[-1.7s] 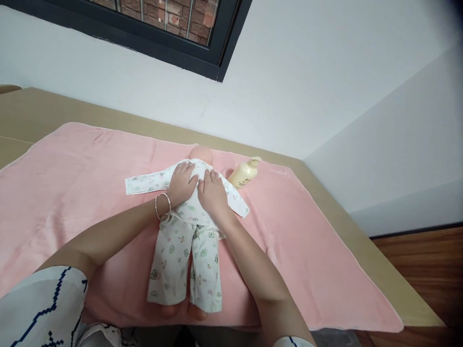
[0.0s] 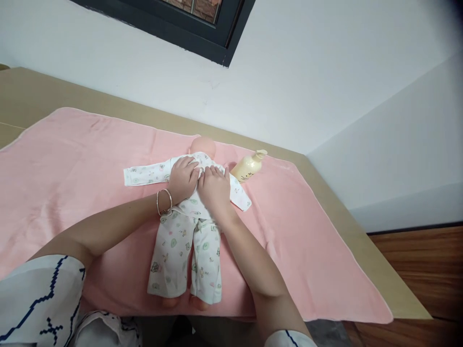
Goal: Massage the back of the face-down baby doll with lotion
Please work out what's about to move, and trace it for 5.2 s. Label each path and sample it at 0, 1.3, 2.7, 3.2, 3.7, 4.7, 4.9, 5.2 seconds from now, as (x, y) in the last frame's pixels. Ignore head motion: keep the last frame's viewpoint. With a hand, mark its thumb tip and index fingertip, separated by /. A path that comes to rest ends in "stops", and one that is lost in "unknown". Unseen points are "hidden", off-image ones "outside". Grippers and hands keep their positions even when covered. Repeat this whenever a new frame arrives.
left hand: (197, 168)/(200, 164) (199, 172)/(199, 171) (200, 174)/(197, 173) (200, 174)/(199, 164) (200, 174)/(196, 160) (199, 174)/(197, 162) (198, 174)/(199, 165) (196, 172)/(196, 162)

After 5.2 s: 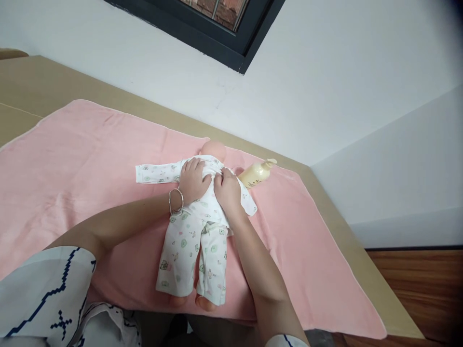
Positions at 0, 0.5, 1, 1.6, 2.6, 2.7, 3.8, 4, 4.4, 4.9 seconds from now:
right hand: (219, 174)/(217, 169) (219, 172)/(215, 169) (219, 173)/(215, 177) (219, 178)/(213, 180) (219, 177)/(214, 180) (220, 175)/(214, 179) (221, 170)/(216, 164) stops

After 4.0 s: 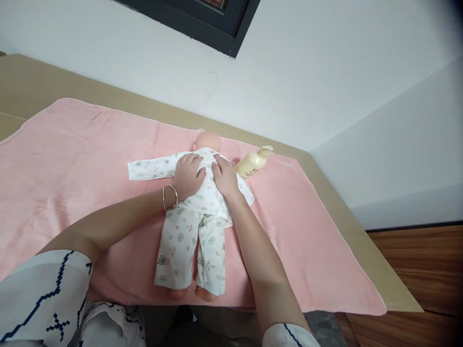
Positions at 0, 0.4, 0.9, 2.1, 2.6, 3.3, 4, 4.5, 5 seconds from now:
left hand: (202, 168)/(205, 159) (201, 168)/(202, 158) (202, 168)/(205, 162) (200, 163)/(203, 155) (201, 165)/(203, 159) (235, 145)/(240, 146) (259, 122)/(262, 132) (214, 130)/(234, 139) (197, 126)/(213, 128)
right hand: (214, 163)/(210, 156) (211, 168)/(210, 160) (214, 164)/(210, 159) (210, 165)/(211, 152) (209, 168)/(208, 155) (262, 150)/(273, 129) (259, 157)/(260, 143) (253, 159)/(262, 143) (239, 159)/(263, 144)

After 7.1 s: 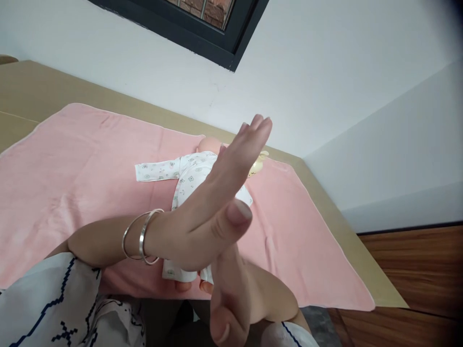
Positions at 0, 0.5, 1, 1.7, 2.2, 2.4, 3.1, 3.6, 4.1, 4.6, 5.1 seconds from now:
left hand: (202, 139)/(253, 135) (323, 300)/(319, 205) (232, 148)/(250, 122) (206, 158)/(208, 157) (202, 156)/(201, 149) (202, 156)/(201, 150) (203, 159)/(205, 155) (206, 165)/(204, 155) (210, 167)/(207, 168) (204, 163)/(204, 156) (205, 167)/(205, 159)

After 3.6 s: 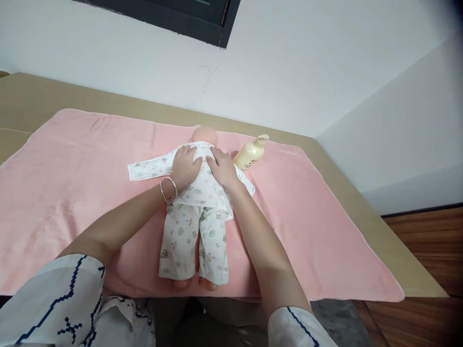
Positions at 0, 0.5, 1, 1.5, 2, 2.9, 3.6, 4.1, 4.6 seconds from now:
left hand: (200, 158)/(198, 148) (203, 161)/(201, 161) (198, 157)/(198, 149) (197, 161)/(198, 152) (199, 163)/(201, 158) (198, 160)/(199, 150) (197, 160)/(201, 151) (196, 158)/(199, 152) (193, 156)/(196, 150)

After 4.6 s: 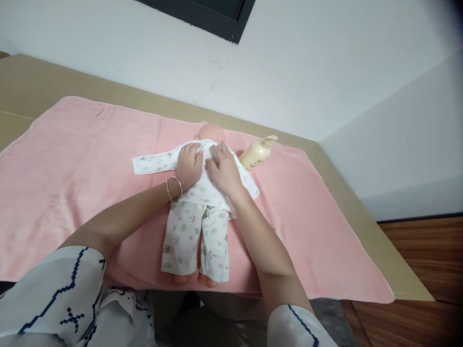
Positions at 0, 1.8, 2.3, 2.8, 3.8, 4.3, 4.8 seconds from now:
left hand: (199, 151)/(202, 146) (209, 149)/(206, 147) (206, 151)/(204, 148) (208, 155)/(211, 148) (255, 126)/(268, 127) (194, 118)/(200, 121) (238, 166)/(241, 130)

